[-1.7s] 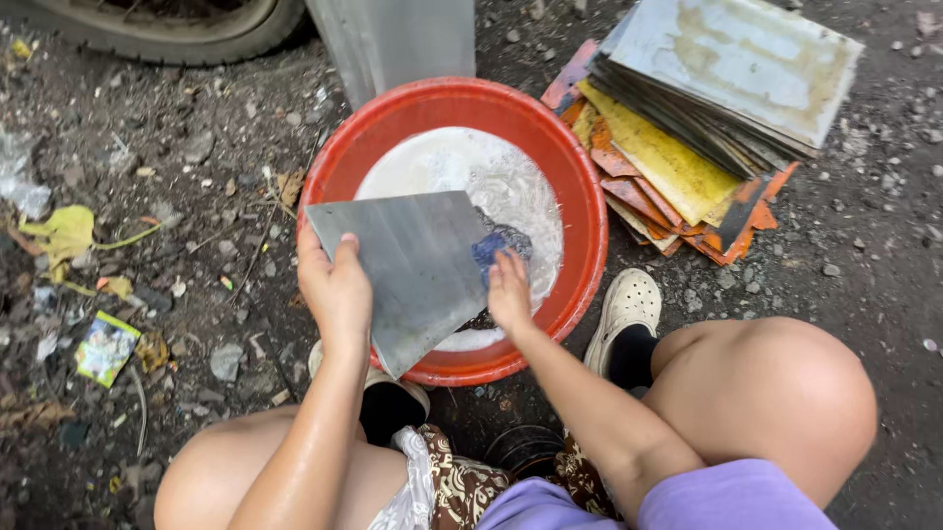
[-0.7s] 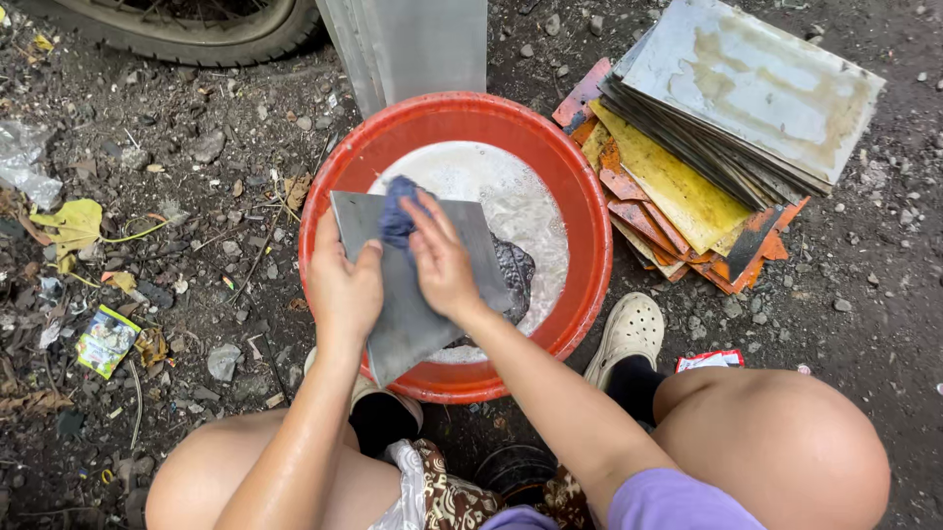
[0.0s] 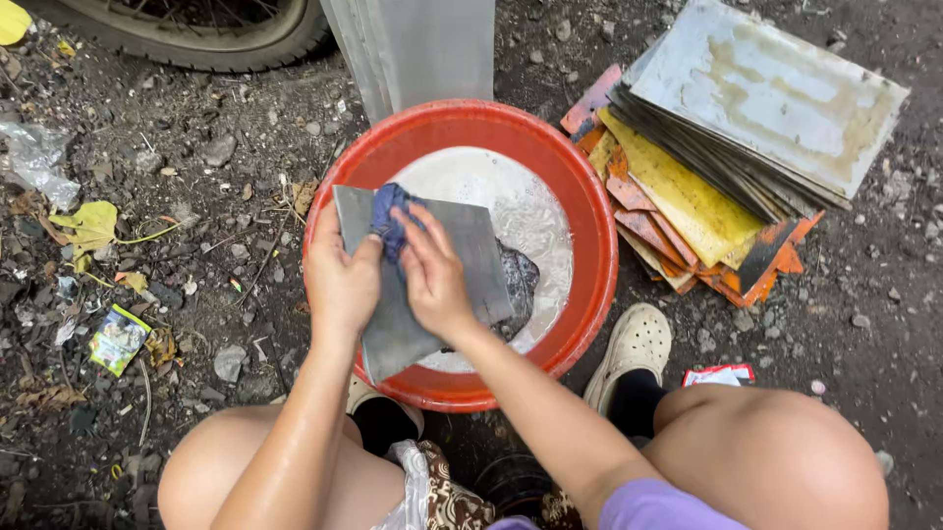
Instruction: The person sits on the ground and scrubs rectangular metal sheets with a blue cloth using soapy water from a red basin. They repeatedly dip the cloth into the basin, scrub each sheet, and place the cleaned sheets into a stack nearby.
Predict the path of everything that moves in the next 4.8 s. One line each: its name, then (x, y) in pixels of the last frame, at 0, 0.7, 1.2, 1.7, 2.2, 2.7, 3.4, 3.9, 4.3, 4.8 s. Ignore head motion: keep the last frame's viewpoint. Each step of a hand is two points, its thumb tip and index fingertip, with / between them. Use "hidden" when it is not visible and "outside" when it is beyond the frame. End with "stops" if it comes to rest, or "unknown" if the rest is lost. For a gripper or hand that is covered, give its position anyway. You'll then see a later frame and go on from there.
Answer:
gray metal sheet: (424, 277) (411, 289) (409, 282) (436, 270) (441, 266) (427, 276) (423, 271) (432, 278) (422, 240) (450, 240)
blue cloth: (390, 216) (506, 281) (452, 280) (385, 259) (383, 214) (496, 225) (543, 257) (386, 187) (428, 290) (444, 309)
left hand: (374, 244)/(360, 201) (363, 247)/(348, 208) (337, 215)/(365, 206) (340, 207)/(381, 205) (350, 191)/(384, 189) (346, 209)/(358, 196) (366, 235)/(369, 209) (355, 208)/(391, 197) (374, 209)/(391, 181) (411, 211)/(422, 175)
right hand: (413, 254)/(405, 221) (504, 304)/(504, 284) (469, 298)/(462, 274) (387, 275)/(377, 250) (383, 244)/(377, 205) (503, 224)/(501, 208) (545, 251)/(538, 230) (379, 210)/(382, 186) (431, 301)/(423, 304) (442, 347)/(446, 336)

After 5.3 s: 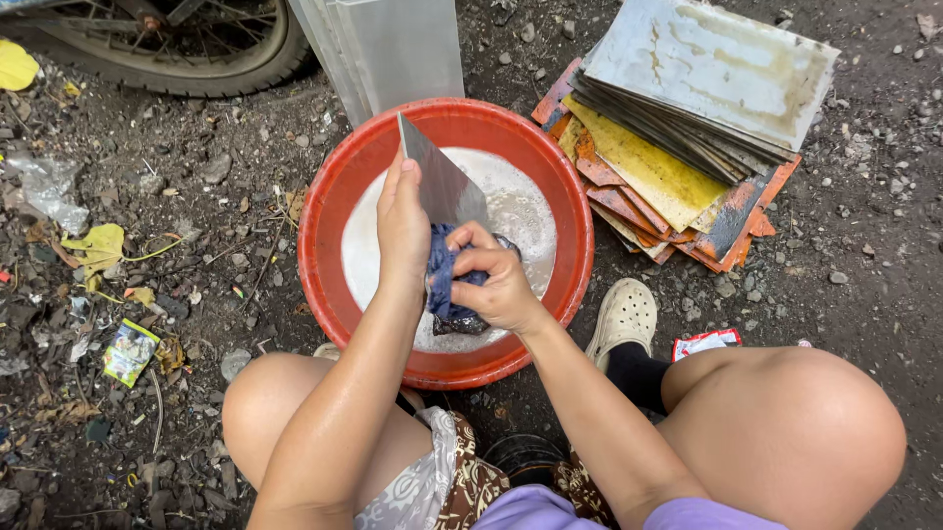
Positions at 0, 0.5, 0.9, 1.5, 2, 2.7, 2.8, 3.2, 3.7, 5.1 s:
gray metal sheet: (442, 191) (437, 207) (433, 213) (429, 240) (401, 244) (419, 260) (430, 250) (476, 233) (464, 259) (489, 264)
blue cloth: (446, 272) (467, 251) (409, 236) (384, 224) (464, 211) (504, 174) (507, 148) (417, 150) (447, 195) (502, 117)
left hand: (407, 168)/(415, 146) (394, 165)/(394, 141) (370, 173)/(380, 155) (344, 192)/(362, 180) (378, 225)/(352, 180) (348, 266)/(325, 252) (350, 269)/(331, 256) (427, 234)/(414, 208) (434, 222)/(429, 211) (441, 261)/(442, 237)
right hand: (442, 300)/(444, 288) (463, 251)/(458, 223) (428, 264)/(412, 224) (401, 275)/(376, 231) (454, 218)/(460, 190) (492, 166)/(503, 154) (496, 140)/(513, 124) (434, 175)/(415, 130) (467, 211)/(443, 160) (500, 124)/(521, 85)

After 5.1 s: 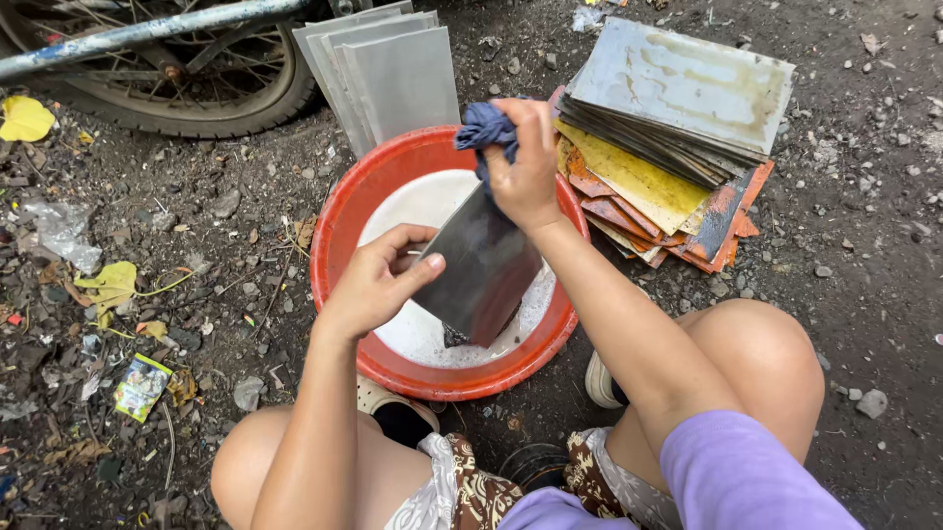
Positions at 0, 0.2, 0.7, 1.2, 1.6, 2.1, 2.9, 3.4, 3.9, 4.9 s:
gray metal sheet: (482, 268) (460, 279) (430, 275) (412, 256) (397, 250) (398, 186) (379, 60) (379, 84) stops
stained gray metal sheet: (682, 84) (682, 84) (682, 84) (682, 84) (682, 84) (682, 84) (682, 84) (682, 84) (660, 73) (516, 37)
blue cloth: (485, 132) (445, 141) (427, 172) (469, 239) (413, 209) (508, 217) (493, 239) (496, 233) (504, 237) (509, 233)
left hand: (437, 264)/(437, 243) (439, 275)/(440, 250) (412, 254)/(404, 209) (384, 254)/(370, 212) (361, 250)/(344, 219) (361, 192)/(365, 155) (342, 26)/(348, 9) (492, 88)/(489, 66) (559, 108)/(548, 104) (422, 92)/(406, 92)
right hand: (484, 139)/(500, 105) (441, 140)/(460, 110) (446, 179)/(451, 149) (463, 242)/(472, 225) (411, 229)/(410, 202) (509, 215)/(510, 205) (502, 217)/(500, 211) (505, 216)/(502, 213) (508, 212)/(505, 210) (549, 208)/(550, 194)

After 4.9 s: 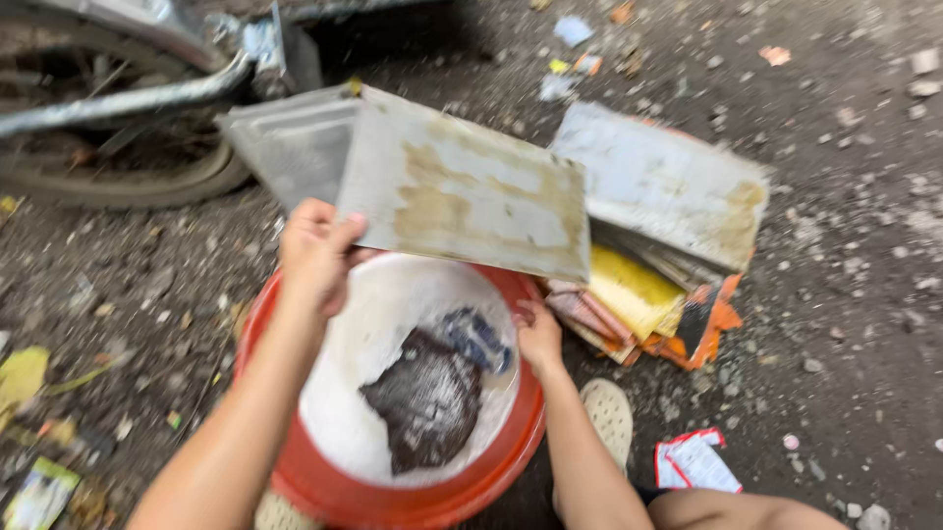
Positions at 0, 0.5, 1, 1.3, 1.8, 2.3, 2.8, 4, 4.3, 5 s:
stained gray metal sheet: (464, 188) (297, 391) (305, 422) (303, 450) (301, 464) (292, 446) (313, 445) (321, 415) (321, 413) (315, 437)
blue cloth: (474, 339) (468, 348) (473, 350) (401, 407) (309, 431) (371, 387) (451, 395) (393, 321) (414, 327) (341, 423)
left hand: (360, 218)/(341, 218) (212, 435)/(188, 451) (281, 463)/(275, 416) (258, 395)/(270, 390) (259, 410)/(264, 389) (267, 414)/(265, 396) (275, 415)/(271, 391) (290, 426)/(245, 378) (287, 417)/(253, 381) (287, 421)/(259, 392)
right hand: (518, 312)/(520, 294) (496, 384)/(470, 352) (483, 329)/(483, 321) (435, 354)/(429, 334) (298, 416)/(284, 374) (371, 372)/(373, 342) (437, 394)/(430, 363) (402, 311)/(393, 289) (427, 338)/(416, 313) (347, 436)/(333, 403)

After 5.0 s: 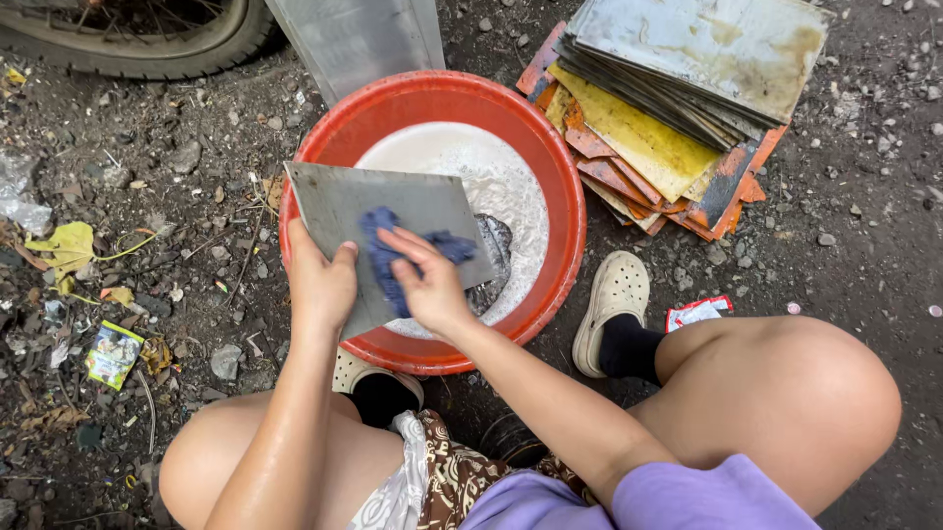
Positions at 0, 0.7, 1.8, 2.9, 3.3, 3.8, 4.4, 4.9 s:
stained gray metal sheet: (383, 238) (361, 243) (398, 239) (393, 231) (381, 227) (375, 213) (399, 199) (394, 209)
blue cloth: (395, 253) (356, 204) (473, 191) (497, 189) (532, 209) (525, 205) (348, 193) (358, 205)
left hand: (348, 245)/(321, 218) (329, 250)/(296, 224) (359, 246)/(335, 222) (347, 236)/(331, 210) (344, 235)/(336, 221) (328, 207)/(337, 179) (329, 195)/(345, 169) (324, 193)/(336, 166)
right hand: (398, 272)/(385, 241) (365, 227)/(361, 188) (476, 194)/(477, 171) (505, 192)/(494, 169) (530, 237)/(512, 223) (529, 209)/(513, 191) (368, 241)/(334, 188) (375, 235)/(347, 180)

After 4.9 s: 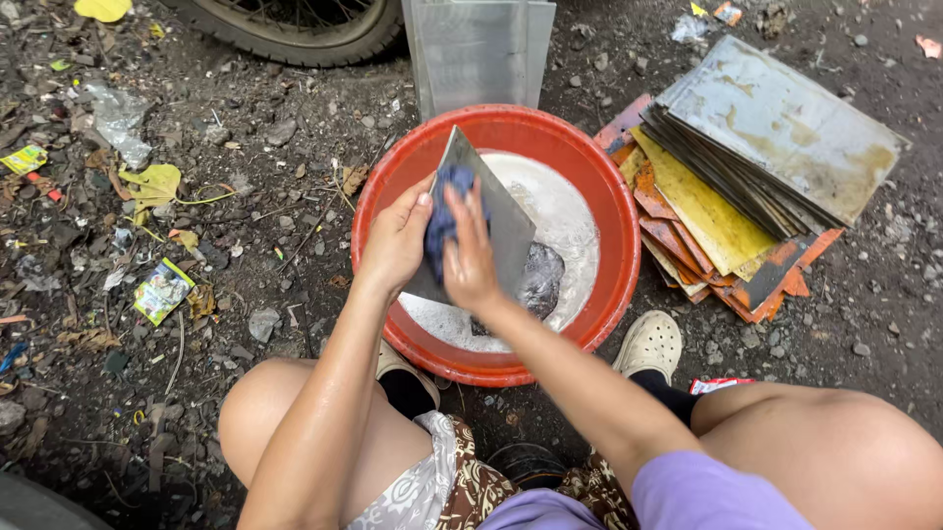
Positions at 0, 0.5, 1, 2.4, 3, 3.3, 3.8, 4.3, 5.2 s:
stained gray metal sheet: (479, 224) (476, 254) (475, 231) (540, 152) (477, 198) (463, 235) (466, 239) (456, 249) (452, 245)
blue cloth: (449, 213) (466, 127) (493, 203) (691, 182) (568, 229) (559, 250) (546, 219) (457, 222) (501, 237)
left hand: (428, 196)/(439, 178) (445, 207)/(449, 180) (450, 203)/(453, 183) (447, 237)/(407, 227) (433, 216)/(429, 211) (413, 232)/(409, 231) (429, 253)/(397, 202) (425, 264)/(388, 206) (419, 268)/(378, 221)
right hand: (455, 243)/(450, 190) (478, 118)/(481, 113) (496, 211)/(514, 182) (675, 159)/(692, 152) (566, 216)/(586, 211) (558, 288)/(548, 254) (558, 233)/(557, 197) (470, 227)/(471, 206) (503, 238)/(512, 222)

